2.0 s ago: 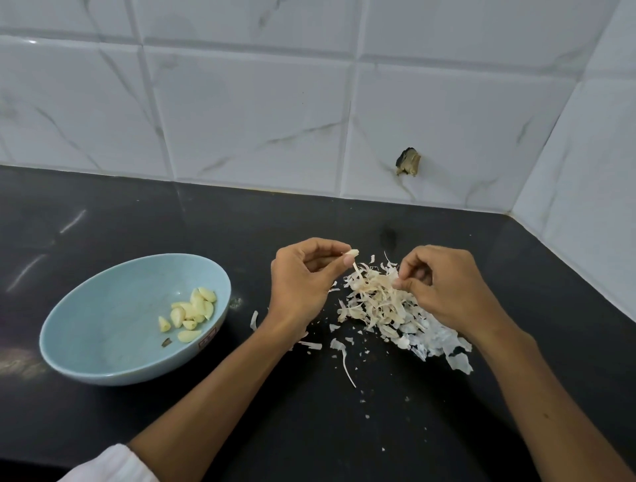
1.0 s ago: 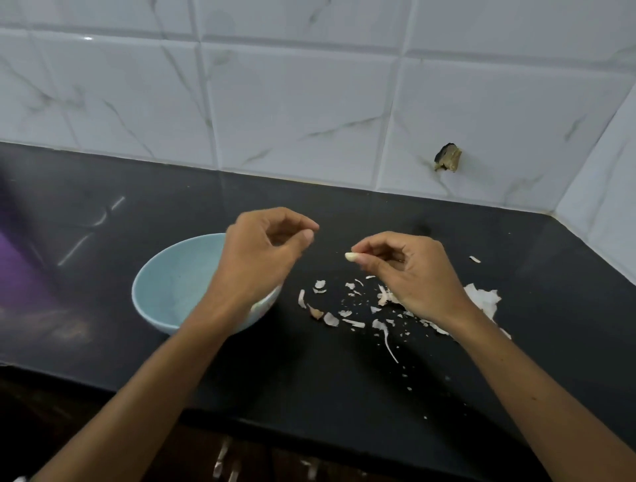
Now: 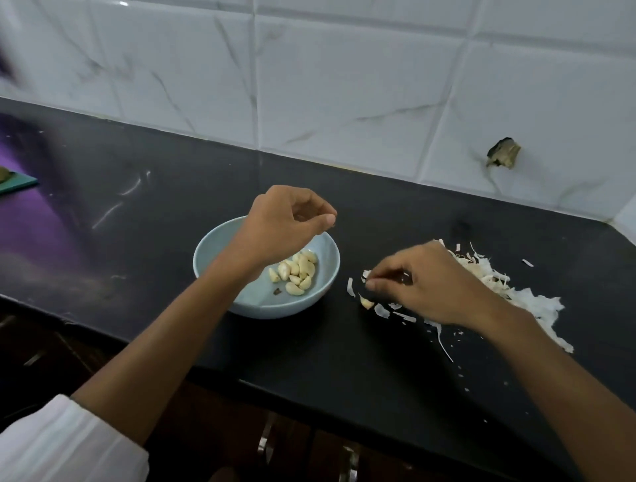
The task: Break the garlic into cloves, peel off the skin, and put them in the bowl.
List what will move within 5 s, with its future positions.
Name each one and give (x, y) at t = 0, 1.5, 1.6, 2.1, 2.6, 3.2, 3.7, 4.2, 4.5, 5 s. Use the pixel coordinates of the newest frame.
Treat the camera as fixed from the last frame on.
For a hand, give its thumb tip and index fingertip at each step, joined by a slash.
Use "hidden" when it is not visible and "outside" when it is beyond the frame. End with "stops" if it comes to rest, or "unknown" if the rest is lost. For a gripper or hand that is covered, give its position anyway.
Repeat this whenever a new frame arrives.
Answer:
small garlic clove: (367, 302) (450, 287) hidden hidden hidden (474, 271) (459, 264) (456, 259) stops
left hand: (331, 217)/(333, 216) (442, 259)/(437, 248) (422, 242)/(425, 240) (430, 244)/(436, 245) (432, 242)/(434, 237) (448, 271)/(458, 258) (455, 266)/(464, 257) (453, 263)/(454, 255) (453, 262)/(449, 256) (456, 265)/(452, 265)
right hand: (366, 283)/(364, 283) (452, 292)/(458, 294) (467, 316)/(464, 320) (466, 329)/(463, 332) (477, 346)/(465, 342) (482, 274)/(471, 274) (469, 267)/(456, 268) (462, 265)/(461, 247) (463, 263)/(465, 251) (462, 259)/(459, 259)

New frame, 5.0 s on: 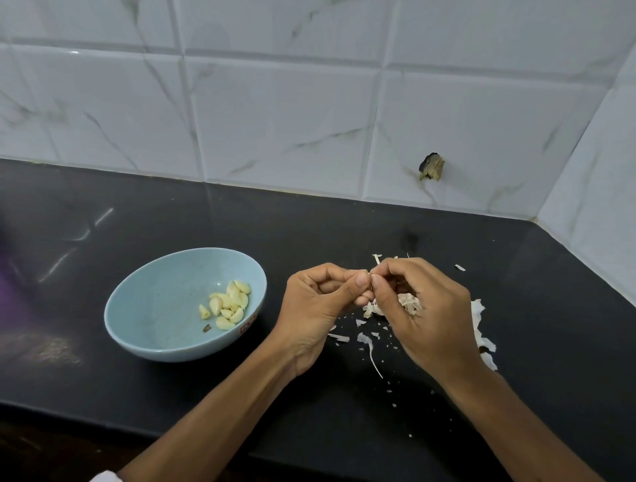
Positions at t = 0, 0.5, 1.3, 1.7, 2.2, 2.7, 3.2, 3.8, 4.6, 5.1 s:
small garlic clove: (370, 274) (378, 280) (370, 279) (374, 281) (376, 282) (362, 268) (374, 279) (402, 253) (395, 247) (396, 244)
left hand: (368, 282)/(367, 282) (372, 285)/(373, 287) (364, 278)/(373, 285) (371, 289)/(381, 297) (370, 283)/(385, 281) (355, 270)/(362, 264) (366, 282)/(374, 277) (398, 258)/(403, 253) (392, 255)/(390, 250) (396, 253)/(392, 244)
right hand: (375, 276)/(374, 275) (381, 280)/(381, 284) (376, 283)/(376, 278) (398, 269)/(377, 278) (400, 264)/(381, 271) (376, 307)/(389, 304) (378, 280)/(380, 276) (407, 250)/(406, 257) (402, 246)/(402, 236) (406, 243)/(406, 238)

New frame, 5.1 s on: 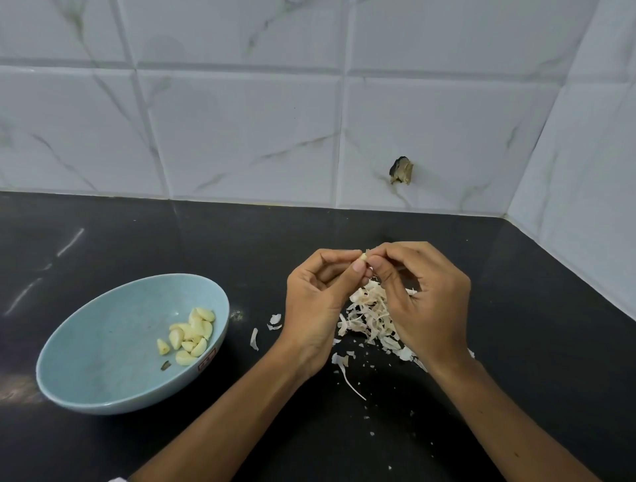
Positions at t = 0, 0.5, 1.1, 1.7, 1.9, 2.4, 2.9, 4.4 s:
small garlic clove: (364, 257) (364, 262) (359, 262) (356, 258) (358, 260) (363, 266) (372, 274) (357, 265)
left hand: (364, 267)/(360, 257) (360, 270)/(365, 263) (354, 270)/(357, 260) (359, 265)/(346, 249) (360, 268)/(348, 252) (366, 271)/(359, 256) (375, 276)/(367, 264) (356, 267)/(353, 264)
right hand: (374, 256)/(374, 251) (371, 260)/(371, 258) (377, 256)/(372, 256) (362, 288)/(372, 279) (371, 291)/(369, 282) (370, 267)/(371, 262) (369, 272)/(374, 280) (368, 285)/(361, 287)

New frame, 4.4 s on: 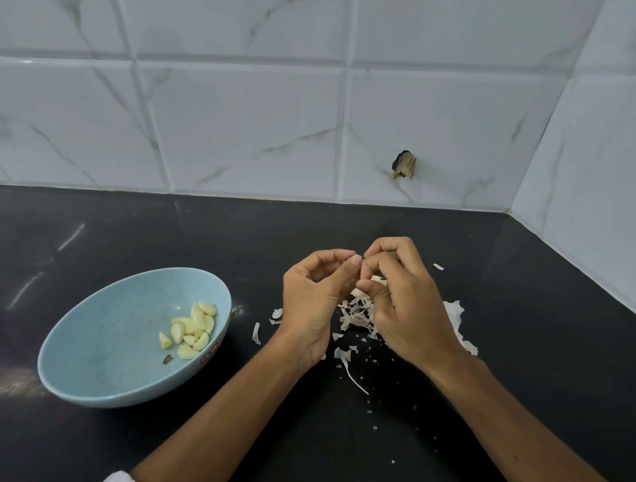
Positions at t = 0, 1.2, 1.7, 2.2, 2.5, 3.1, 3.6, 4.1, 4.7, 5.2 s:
small garlic clove: (360, 259) (372, 263) (377, 270) (375, 269) (370, 262) (363, 255) (363, 260) (366, 266) (368, 266) (381, 266)
left hand: (359, 261)/(356, 258) (372, 268)/(367, 254) (377, 272)/(374, 262) (374, 270)/(374, 262) (369, 269)/(363, 260) (357, 257)/(359, 251) (359, 261)/(362, 258) (358, 266)/(361, 262) (361, 265)/(361, 261) (362, 290)/(369, 284)
right hand: (371, 279)/(364, 281) (373, 262)/(378, 259) (380, 271)/(383, 273) (379, 266)/(382, 276) (376, 266)/(374, 274) (370, 259)/(370, 250) (368, 266)/(365, 253) (369, 272)/(364, 257) (368, 272)/(365, 259) (382, 269)/(380, 261)

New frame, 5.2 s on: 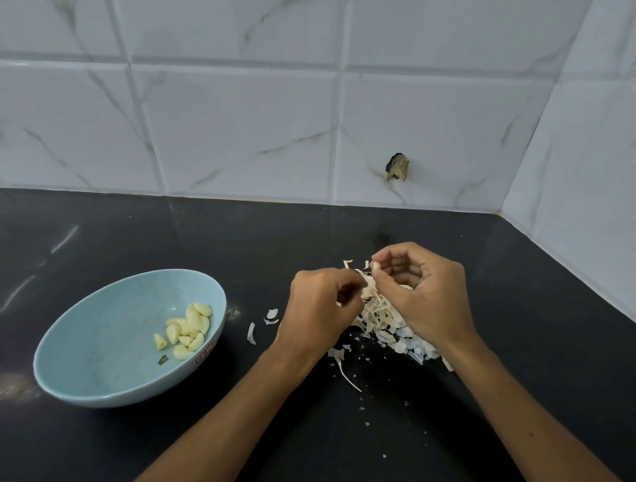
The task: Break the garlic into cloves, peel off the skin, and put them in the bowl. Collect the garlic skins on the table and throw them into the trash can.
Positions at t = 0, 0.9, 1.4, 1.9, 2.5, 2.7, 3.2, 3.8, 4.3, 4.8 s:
small garlic clove: (376, 266) (256, 284) hidden hidden hidden hidden hidden hidden hidden hidden
pile of garlic skins: (386, 320) (386, 320) (386, 320) (386, 320) (399, 313) (394, 313) (398, 334) (390, 353) (410, 353) (399, 348)
left hand: (357, 290)/(364, 284) (199, 262)/(205, 265) (151, 275)/(153, 275) (304, 304)/(310, 287) (385, 300)/(373, 274) (325, 252)/(329, 238) (381, 255)/(380, 246) (335, 251)/(336, 251) (384, 280)/(383, 273) (377, 276)/(371, 259)
right hand: (376, 269)/(375, 261) (258, 286)/(257, 276) (188, 286)/(184, 286) (443, 269)/(437, 261) (412, 289)/(402, 298) (456, 248)/(436, 258) (396, 248)/(382, 251) (380, 281)/(359, 284) (457, 406)/(434, 287) (407, 384)/(379, 276)

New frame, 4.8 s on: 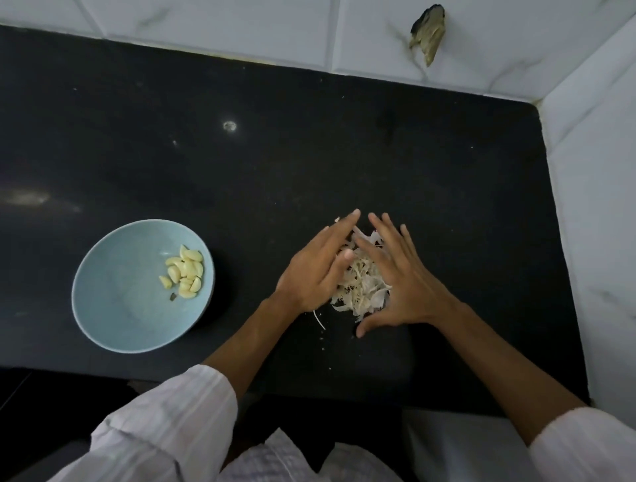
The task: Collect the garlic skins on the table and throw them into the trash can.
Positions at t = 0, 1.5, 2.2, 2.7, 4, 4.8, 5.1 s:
pile of garlic skins: (362, 280) (379, 272) (244, 428) (171, 417) (158, 404) stops
left hand: (350, 246)/(351, 212) (291, 252)/(305, 250) (169, 465)/(184, 423) (147, 445)/(149, 424) (144, 437)/(155, 418) (143, 475)/(152, 445) outside/(147, 457)
right hand: (353, 331)/(355, 230) (350, 266)/(348, 275) (210, 441)/(206, 446) (151, 435)/(150, 438) (163, 391)/(168, 387) (171, 394)/(171, 413) (173, 412)/(165, 439)

